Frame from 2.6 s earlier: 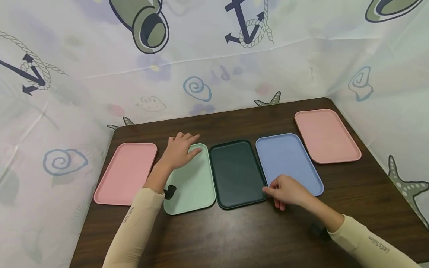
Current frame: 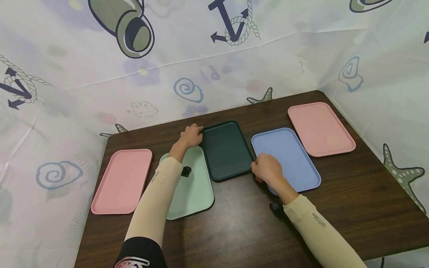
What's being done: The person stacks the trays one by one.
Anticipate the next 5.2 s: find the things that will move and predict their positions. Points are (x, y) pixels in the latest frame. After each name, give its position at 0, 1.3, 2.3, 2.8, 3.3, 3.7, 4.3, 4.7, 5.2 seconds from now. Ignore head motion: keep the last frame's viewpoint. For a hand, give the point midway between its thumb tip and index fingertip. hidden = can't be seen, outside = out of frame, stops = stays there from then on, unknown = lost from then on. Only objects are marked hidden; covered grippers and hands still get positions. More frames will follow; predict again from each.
blue tray: (286, 160) (286, 160) (286, 161) (286, 162) (282, 165) (257, 176) (238, 176) (235, 172) (233, 164)
left hand: (197, 130) (237, 140) (250, 141) (250, 142) (242, 145) (217, 155) (201, 155) (200, 151) (198, 144)
right hand: (251, 170) (295, 168) (310, 177) (313, 179) (309, 182) (284, 190) (261, 190) (258, 186) (255, 177)

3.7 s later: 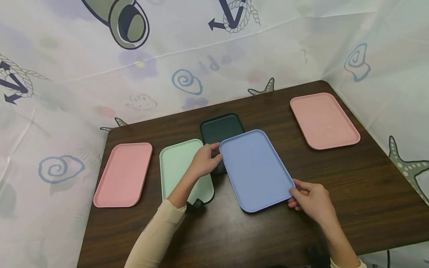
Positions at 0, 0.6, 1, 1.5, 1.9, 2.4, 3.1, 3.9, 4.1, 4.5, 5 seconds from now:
blue tray: (257, 170) (237, 170) (235, 166) (233, 158) (232, 152) (230, 148) (228, 144) (228, 141) (227, 141) (225, 138) (225, 138)
left hand: (216, 148) (200, 149) (199, 145) (198, 138) (197, 133) (196, 130) (195, 128) (195, 128) (194, 128) (179, 137) (153, 182)
right hand: (285, 184) (261, 184) (258, 180) (255, 171) (252, 164) (250, 160) (248, 155) (247, 152) (246, 152) (248, 157) (218, 180)

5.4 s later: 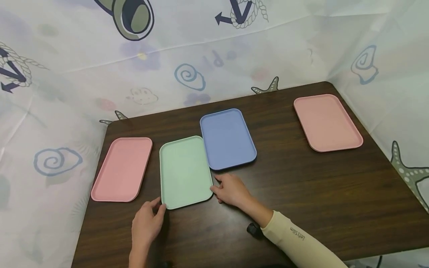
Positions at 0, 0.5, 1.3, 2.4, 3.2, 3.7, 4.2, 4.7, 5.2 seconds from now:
mint green tray: (186, 172) (185, 176) (181, 194) (221, 180) (229, 165) (231, 157) (232, 149) (230, 144) (229, 140)
left hand: (157, 201) (160, 207) (161, 226) (195, 208) (202, 189) (204, 180) (204, 170) (203, 166) (203, 161)
right hand: (207, 180) (205, 182) (207, 192) (245, 192) (251, 179) (253, 170) (252, 161) (251, 155) (249, 150)

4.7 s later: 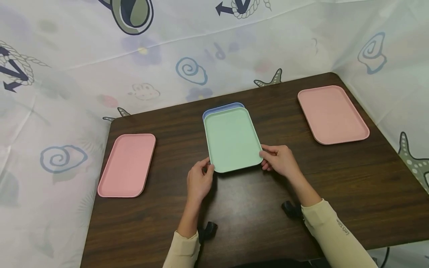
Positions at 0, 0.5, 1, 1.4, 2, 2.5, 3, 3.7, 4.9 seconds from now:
left hand: (206, 161) (206, 156) (205, 153) (205, 153) (205, 152) (205, 158) (209, 155) (261, 158) (307, 145)
right hand: (254, 149) (253, 144) (251, 141) (251, 140) (252, 140) (256, 148) (278, 154) (325, 153) (362, 131)

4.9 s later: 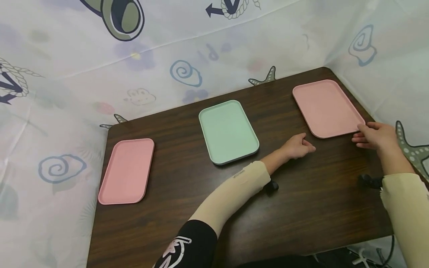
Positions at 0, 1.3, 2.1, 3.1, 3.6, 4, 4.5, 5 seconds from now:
pink tray: (328, 109) (331, 108) (331, 115) (318, 126) (296, 147) (278, 164) (255, 181) (250, 182)
left hand: (304, 141) (309, 132) (306, 135) (292, 155) (277, 182) (259, 204) (239, 220) (234, 218)
right hand: (358, 123) (357, 124) (351, 134) (344, 145) (328, 163) (311, 180) (290, 197) (283, 199)

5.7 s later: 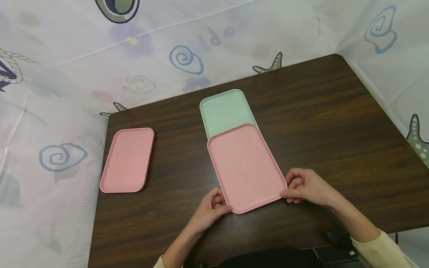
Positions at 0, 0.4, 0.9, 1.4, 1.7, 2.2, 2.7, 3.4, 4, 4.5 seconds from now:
pink tray: (247, 168) (244, 159) (239, 153) (237, 145) (235, 141) (235, 136) (232, 131) (231, 126) (230, 122) (230, 122)
left hand: (224, 203) (219, 193) (214, 185) (211, 175) (209, 170) (208, 165) (206, 159) (207, 153) stops
right hand: (278, 190) (273, 182) (267, 174) (262, 165) (261, 161) (258, 155) (255, 150) (253, 142) (252, 139) (252, 137)

